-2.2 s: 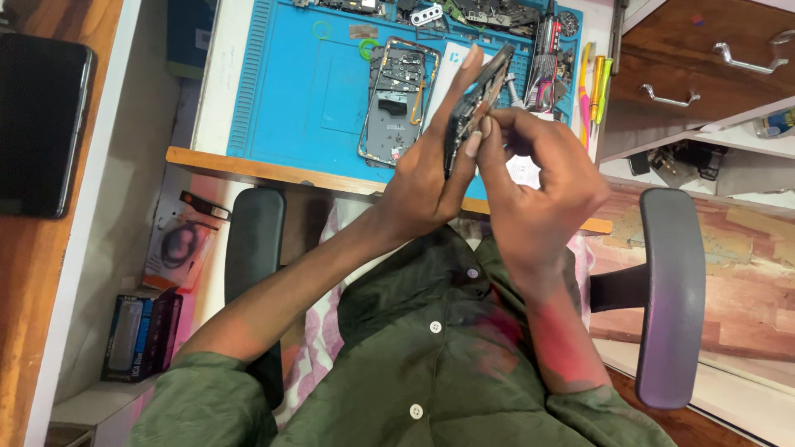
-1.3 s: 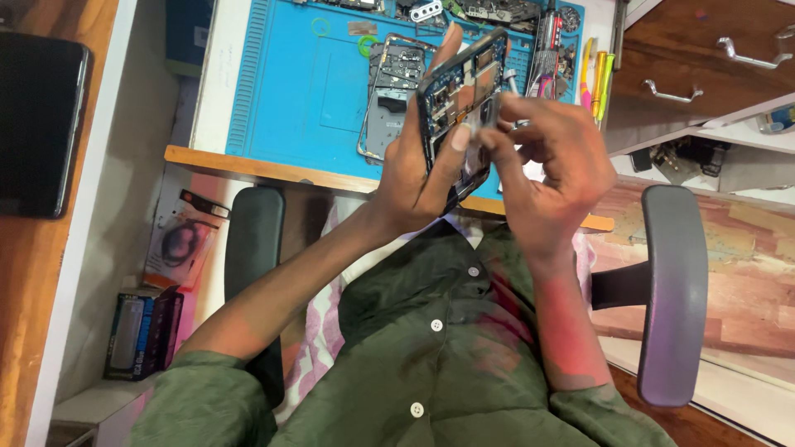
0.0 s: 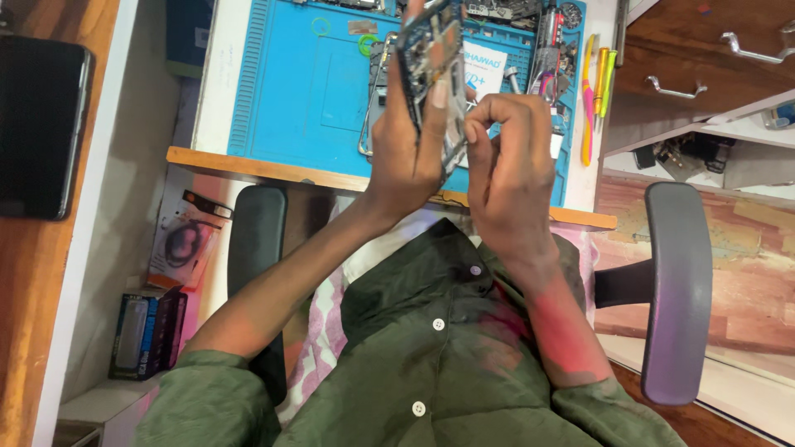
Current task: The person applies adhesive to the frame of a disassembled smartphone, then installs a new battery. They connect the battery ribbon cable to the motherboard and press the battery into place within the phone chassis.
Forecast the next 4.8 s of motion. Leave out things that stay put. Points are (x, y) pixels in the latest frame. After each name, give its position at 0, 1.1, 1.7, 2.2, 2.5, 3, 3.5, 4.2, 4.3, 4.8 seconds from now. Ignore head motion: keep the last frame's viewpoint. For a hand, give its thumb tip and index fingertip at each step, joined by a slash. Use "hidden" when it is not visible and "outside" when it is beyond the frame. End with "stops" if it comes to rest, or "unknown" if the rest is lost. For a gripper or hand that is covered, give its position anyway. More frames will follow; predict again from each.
opened smartphone chassis: (435, 81) (462, 76) (423, 89) (426, 90) (421, 88) (419, 89) (414, 86) (427, 90) (428, 91) (418, 91)
silver precision screwdriver: (513, 82) (513, 82) (513, 82) (513, 82) (513, 82) (513, 82) (513, 82) (527, 133) (524, 135) (486, 141)
left hand: (439, 91)/(412, 30) (465, 98)/(451, 33) (417, 70)/(421, 31) (417, 76)/(419, 31) (422, 85)/(414, 36) (419, 83)/(416, 36) (409, 67)/(401, 19) (417, 64)/(415, 22) (421, 66)/(419, 23) (416, 69)/(406, 26)
right hand: (472, 116)/(480, 109) (475, 128)/(486, 136) (475, 137)/(505, 100) (450, 168)/(454, 145) (436, 176)/(447, 153) (444, 162)/(442, 145) (545, 107)/(555, 102) (538, 137)/(549, 116) (526, 139)/(538, 117) (500, 143)/(504, 125)

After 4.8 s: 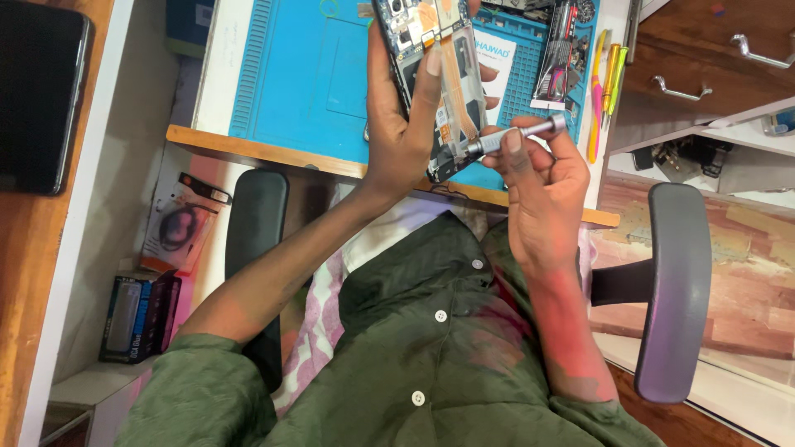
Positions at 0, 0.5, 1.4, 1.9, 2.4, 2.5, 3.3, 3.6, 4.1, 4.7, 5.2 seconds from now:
opened smartphone chassis: (435, 84) (437, 86) (434, 85) (434, 82) (434, 82) (431, 83) (432, 85) (431, 86) (434, 87) (432, 90) (451, 96)
silver precision screwdriver: (509, 137) (504, 146) (476, 199) (479, 194) (479, 194) (483, 206) (512, 189) (567, 111) (526, 70) hidden hidden
left hand: (434, 61)/(426, 17) (434, 67)/(426, 21) (437, 73)/(405, 19) (437, 74)/(401, 10) (435, 65)/(417, 17) (428, 62)/(412, 13) (423, 66)/(421, 26) (420, 69)/(417, 16) (420, 70)/(414, 12) (400, 65)/(413, 9) (401, 95)/(417, 21)
right hand: (513, 140)/(517, 122) (509, 149)/(509, 135) (447, 177)/(447, 138) (466, 174)/(456, 137) (473, 179)/(462, 158) (464, 184)/(457, 160) (463, 163)/(454, 140) (535, 117)/(539, 91) (518, 76)/(535, 45) (439, 119)/(474, 60) (427, 129)/(517, 26)

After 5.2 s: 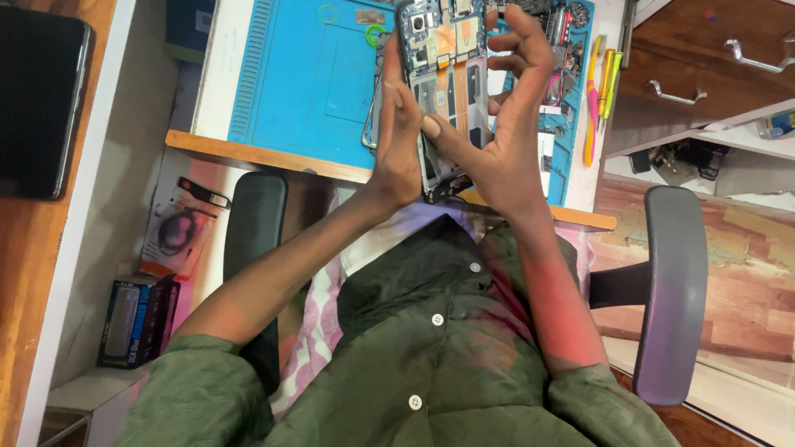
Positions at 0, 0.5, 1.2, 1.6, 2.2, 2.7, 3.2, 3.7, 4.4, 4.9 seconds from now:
opened smartphone chassis: (447, 97) (456, 105) (462, 104) (499, 93) (500, 93) (502, 94) (503, 94) (476, 99) (474, 107) (458, 105)
left hand: (397, 96)/(412, 23) (394, 92)/(430, 25) (405, 101)/(417, 30) (474, 83)/(451, 65) (473, 86)/(463, 79) (471, 76)/(451, 53) (463, 72)/(456, 10) (422, 57)/(488, 57) (421, 85)/(476, 66) (401, 44)/(497, 52)
right hand: (423, 129)/(512, 27) (463, 99)/(524, 28) (465, 117)/(516, 40) (493, 101)/(531, 60) (499, 91)/(531, 59) (498, 92)/(533, 56) (519, 85)/(530, 59) (491, 91)/(496, 62) (449, 109)/(519, 54) (466, 128)/(479, 68)

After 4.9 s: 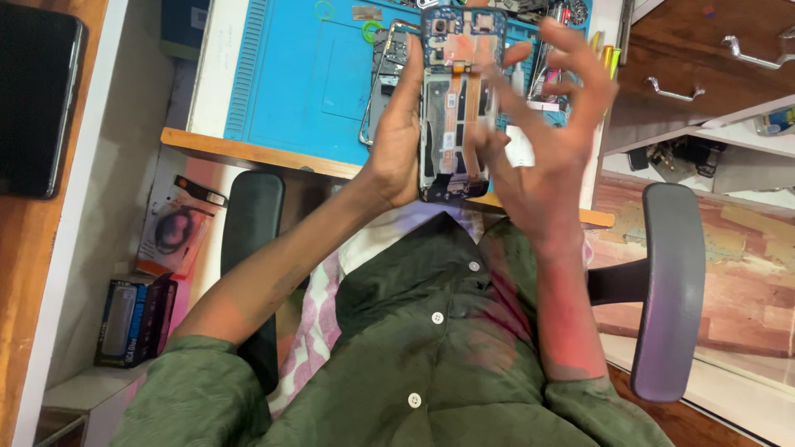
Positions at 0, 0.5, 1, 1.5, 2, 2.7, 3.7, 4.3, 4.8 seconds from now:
opened smartphone chassis: (460, 104) (442, 108) (455, 105) (453, 112) (458, 106) (464, 116) (447, 103) stops
left hand: (402, 43)/(499, 51) (391, 39)/(473, 29) (401, 37)/(481, 26) (399, 44)/(477, 26) (404, 39)/(503, 43) (422, 68)/(490, 52) (389, 44)/(483, 36) (385, 43)/(489, 53) (381, 41)/(484, 49)
right hand: (467, 127)/(481, 67) (443, 202)/(416, 150) (437, 188)/(425, 141) (460, 229)/(426, 182) (487, 153)/(479, 131) (502, 123)/(502, 123) (487, 140)/(487, 138) (509, 128)/(491, 104) (492, 131)/(483, 120)

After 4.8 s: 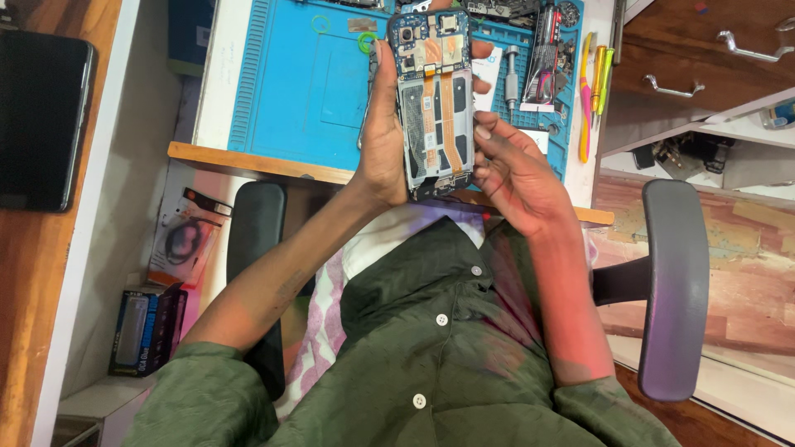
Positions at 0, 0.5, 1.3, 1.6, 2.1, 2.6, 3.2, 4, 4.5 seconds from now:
opened smartphone chassis: (434, 106) (431, 105) (421, 105) (423, 102) (425, 104) (449, 119) (456, 116) (458, 123) (457, 125)
silver Vivo phone battery: (537, 142) (537, 142) (537, 142) (537, 142) (514, 162) hidden (445, 152) (459, 163) (467, 166)
left hand: (367, 49)/(468, 53) (364, 46)/(467, 51) (359, 43)/(439, 32) (365, 41)/(450, 30) (367, 41)/(450, 34) (403, 63)/(471, 34) (401, 59)/(475, 31) (405, 72)/(477, 39) (406, 70)/(480, 41)
right hand: (482, 132)/(473, 122) (493, 124)/(496, 114) (459, 186)/(435, 146) (523, 155)/(572, 130) (506, 168)/(550, 147) (577, 136)/(597, 121) (463, 160)/(478, 128) (469, 153)/(495, 117) (475, 149)/(494, 128)

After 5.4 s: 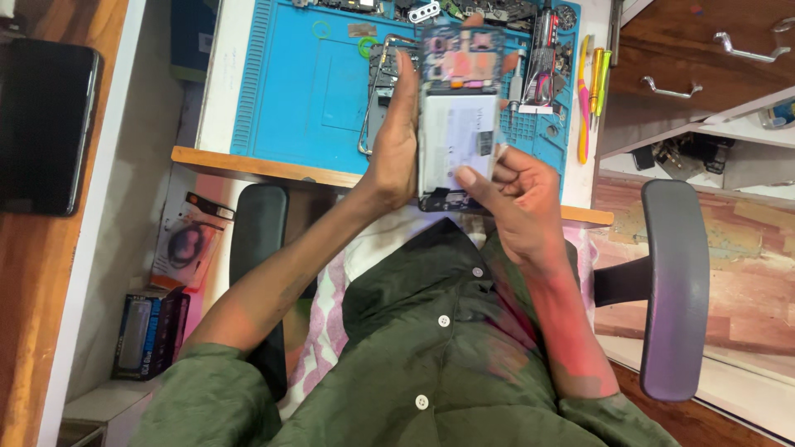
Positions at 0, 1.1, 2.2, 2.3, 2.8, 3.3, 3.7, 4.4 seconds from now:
opened smartphone chassis: (458, 118) (489, 108) (498, 120) (497, 119) (509, 116) (497, 116) (501, 118) (491, 122)
silver Vivo phone battery: (457, 142) (482, 132) (491, 147) (489, 146) (500, 140) (491, 141) (496, 140) (486, 146)
left hand: (391, 66)/(467, 36) (465, 100)/(472, 71) (474, 120)/(474, 74) (472, 118)/(469, 75) (487, 124)/(487, 62) (478, 122)/(473, 70) (482, 128)/(478, 71) (471, 106)/(474, 77)
right hand: (462, 175)/(461, 147) (478, 167)/(483, 137) (504, 147)/(524, 92) (503, 145)/(521, 90) (514, 143)/(536, 85) (500, 155)/(519, 101) (499, 166)/(523, 102) (487, 168)/(514, 97)

